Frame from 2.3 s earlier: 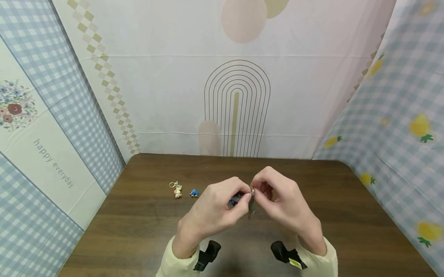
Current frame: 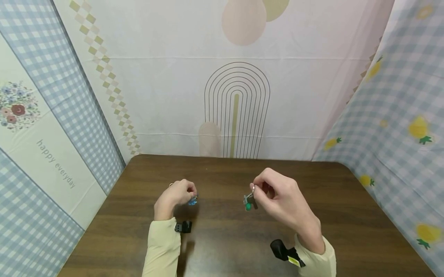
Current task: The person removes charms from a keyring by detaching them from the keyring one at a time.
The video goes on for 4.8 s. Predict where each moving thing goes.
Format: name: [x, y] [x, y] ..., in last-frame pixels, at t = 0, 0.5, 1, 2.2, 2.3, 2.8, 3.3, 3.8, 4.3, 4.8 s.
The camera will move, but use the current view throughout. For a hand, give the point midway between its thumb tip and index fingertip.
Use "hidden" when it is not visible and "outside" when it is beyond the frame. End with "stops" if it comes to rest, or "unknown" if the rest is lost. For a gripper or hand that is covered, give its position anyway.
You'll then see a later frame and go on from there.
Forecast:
metal keyring with key: [254, 197] [252, 197] [252, 197] [252, 191] [252, 191] [251, 189] [253, 188] [255, 193] [253, 188] [252, 186]
blue-gray figure charm: [193, 202] [187, 210] stops
green charm: [248, 205] [248, 207] [247, 207] [248, 201] [248, 200] [247, 202] [250, 204] [236, 199] [235, 199] [232, 196]
left hand: [196, 195] [186, 204] [197, 190] [238, 190] [243, 193] [250, 197] [254, 198] [248, 195] [248, 196] [247, 191]
right hand: [257, 189] [256, 189] [256, 189] [256, 184] [256, 184] [256, 183] [255, 182] [256, 181] [255, 181] [257, 178]

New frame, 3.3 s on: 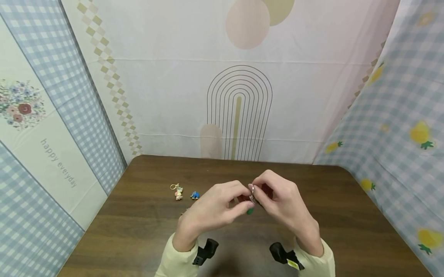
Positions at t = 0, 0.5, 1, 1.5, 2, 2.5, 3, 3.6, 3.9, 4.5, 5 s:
metal keyring with key: [253, 195] [254, 200] [253, 194] [252, 193] [239, 192] [244, 191] [248, 190] [246, 188] [247, 191] [249, 195] [250, 197]
green charm: [249, 211] [236, 205] [234, 205] [232, 202] [224, 202] [231, 204] [234, 201] hidden hidden hidden hidden
left hand: [254, 205] [247, 201] [247, 203] [247, 198] [231, 201] [238, 204] [245, 199] [246, 194] [245, 196] [245, 197] [247, 200]
right hand: [255, 189] [257, 188] [256, 187] [257, 184] [246, 196] [247, 189] [250, 188] [252, 192] [253, 196] stops

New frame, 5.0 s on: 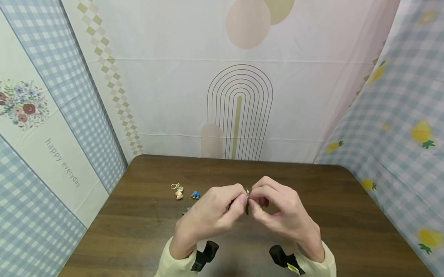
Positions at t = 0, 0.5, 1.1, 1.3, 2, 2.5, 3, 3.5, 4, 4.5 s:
metal keyring with key: [248, 199] [246, 201] [249, 203] [248, 202] [247, 202] [248, 201] [248, 199] [250, 200] [250, 196] [253, 188]
left hand: [245, 202] [245, 204] [244, 207] [244, 206] [244, 203] [244, 204] [245, 204] [245, 204] [244, 202] [237, 190]
right hand: [253, 201] [251, 193] [253, 195] [252, 192] [252, 193] [252, 191] [252, 191] [255, 193] [258, 190] [257, 185]

